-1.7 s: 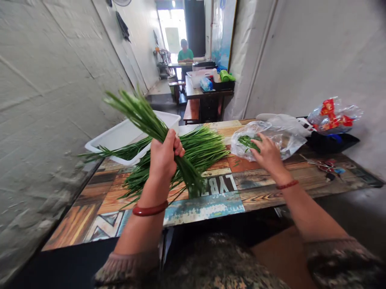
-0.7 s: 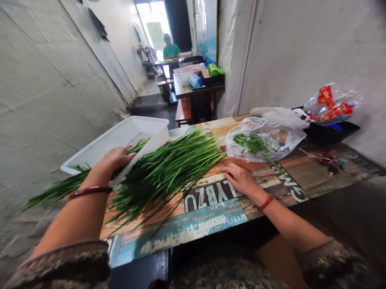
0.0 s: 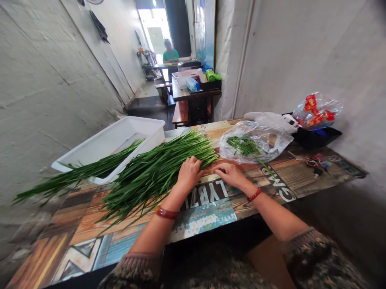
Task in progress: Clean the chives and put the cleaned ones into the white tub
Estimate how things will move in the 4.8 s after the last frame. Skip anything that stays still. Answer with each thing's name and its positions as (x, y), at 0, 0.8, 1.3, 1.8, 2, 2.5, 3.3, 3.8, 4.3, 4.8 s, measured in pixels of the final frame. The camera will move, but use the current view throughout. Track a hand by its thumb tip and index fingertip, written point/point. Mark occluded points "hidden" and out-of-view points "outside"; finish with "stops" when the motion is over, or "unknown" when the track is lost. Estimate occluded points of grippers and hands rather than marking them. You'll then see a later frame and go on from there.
bunch of green chives: hidden (181, 179) (182, 177) (180, 179) (181, 178) (181, 178) (182, 176) (183, 175) (175, 170) (182, 175)
left hand: (201, 170)/(201, 166) (199, 167)/(200, 167) (201, 167)/(202, 170) (200, 169)/(202, 172) (201, 168)/(202, 174) (199, 165)/(199, 172) (200, 167)/(204, 167) (201, 168)/(203, 167) (186, 159)/(188, 159) (197, 164)/(199, 166)
right hand: (216, 170)/(213, 171) (212, 153)/(210, 154) (207, 160)/(207, 161) (208, 159)/(209, 160) (207, 160)/(208, 164) (219, 147)/(218, 153) (211, 157)/(212, 158) (218, 148)/(213, 153) (213, 162)/(212, 164) (209, 162)/(208, 164)

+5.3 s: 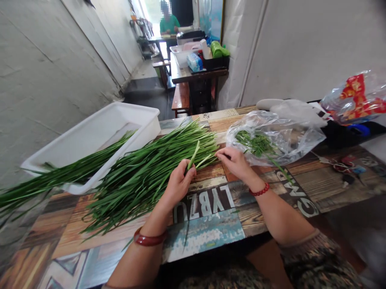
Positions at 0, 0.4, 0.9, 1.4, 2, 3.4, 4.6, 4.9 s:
left hand: (195, 168)/(195, 173) (196, 168)/(198, 169) (200, 174)/(202, 173) (203, 173)/(198, 181) (202, 173)/(199, 179) (190, 165)/(189, 171) (193, 166)/(196, 164) (196, 167)/(198, 164)
right hand: (219, 155)/(216, 157) (215, 164)/(214, 166) (213, 166)/(212, 168) (216, 161)/(212, 158) (216, 154)/(216, 158) (218, 160)/(216, 161) (217, 162)/(213, 161) (217, 162)/(210, 155)

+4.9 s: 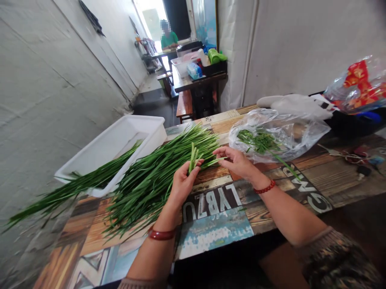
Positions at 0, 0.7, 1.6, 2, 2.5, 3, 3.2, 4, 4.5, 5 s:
bunch of green chives: (184, 178) (190, 180) (188, 183) (189, 184) (183, 178) (167, 187) (184, 182) (191, 179) (194, 181) (188, 179)
left hand: (200, 167)/(202, 165) (203, 169)/(203, 173) (202, 172)/(202, 174) (207, 173)/(210, 173) (197, 168)/(197, 173) (185, 175)/(187, 176) (197, 172)/(196, 178) (204, 170)/(205, 173) (208, 174)/(207, 176) (200, 168)/(199, 174)
right hand: (220, 162)/(213, 155) (215, 163)/(212, 161) (225, 163)/(224, 164) (216, 177)/(215, 179) (224, 152)/(220, 151) (221, 159)/(218, 158) (223, 160)/(221, 160) (217, 164)/(212, 158) (217, 159)/(216, 155) (221, 161)/(219, 160)

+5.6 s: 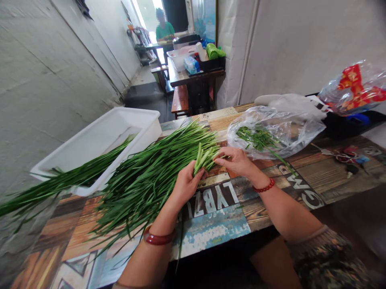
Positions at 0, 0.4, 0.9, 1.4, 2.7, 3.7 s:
bunch of green chives: (189, 178) (184, 175) (183, 175) (177, 175) (190, 175) (181, 172)
left hand: (203, 169)/(205, 170) (197, 164)/(197, 168) (196, 164)/(197, 167) (188, 162)/(190, 156) (200, 168)/(198, 170) (196, 162)/(194, 163)
right hand: (215, 159)/(215, 162) (224, 147)/(218, 147) (219, 154)/(217, 152) (219, 153)/(216, 152) (215, 157)/(215, 162) (208, 180)/(205, 171)

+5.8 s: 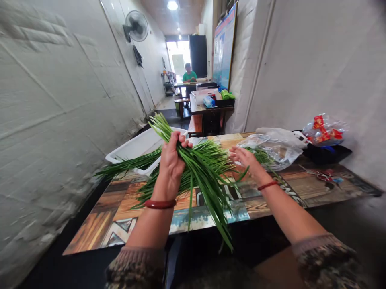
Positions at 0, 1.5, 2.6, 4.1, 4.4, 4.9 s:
bunch of green chives: (192, 162) (208, 193) (182, 187) (188, 182) (187, 180) (180, 175)
left hand: (177, 128)/(179, 135) (197, 180)/(196, 181) (163, 183)/(166, 184) (167, 171)/(170, 173) (163, 171)/(167, 171) (159, 168)/(163, 169)
right hand: (233, 149)/(228, 148) (223, 183)/(218, 180) (234, 192)/(220, 181) unknown

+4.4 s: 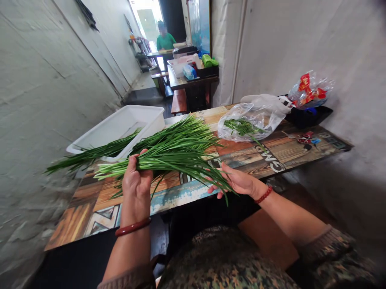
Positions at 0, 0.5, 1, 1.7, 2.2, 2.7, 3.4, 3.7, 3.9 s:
bunch of green chives: (163, 163) (151, 158) (167, 155) (159, 159) (155, 161) (159, 161) (178, 165) (164, 174) (161, 174)
right hand: (220, 163)/(208, 179) (231, 164)/(223, 163) (245, 143)/(236, 141) (232, 132)/(223, 134) (217, 177)/(215, 178) (246, 140)/(241, 143) (187, 181)/(182, 159) (171, 190)/(174, 189) (156, 189)/(158, 183)

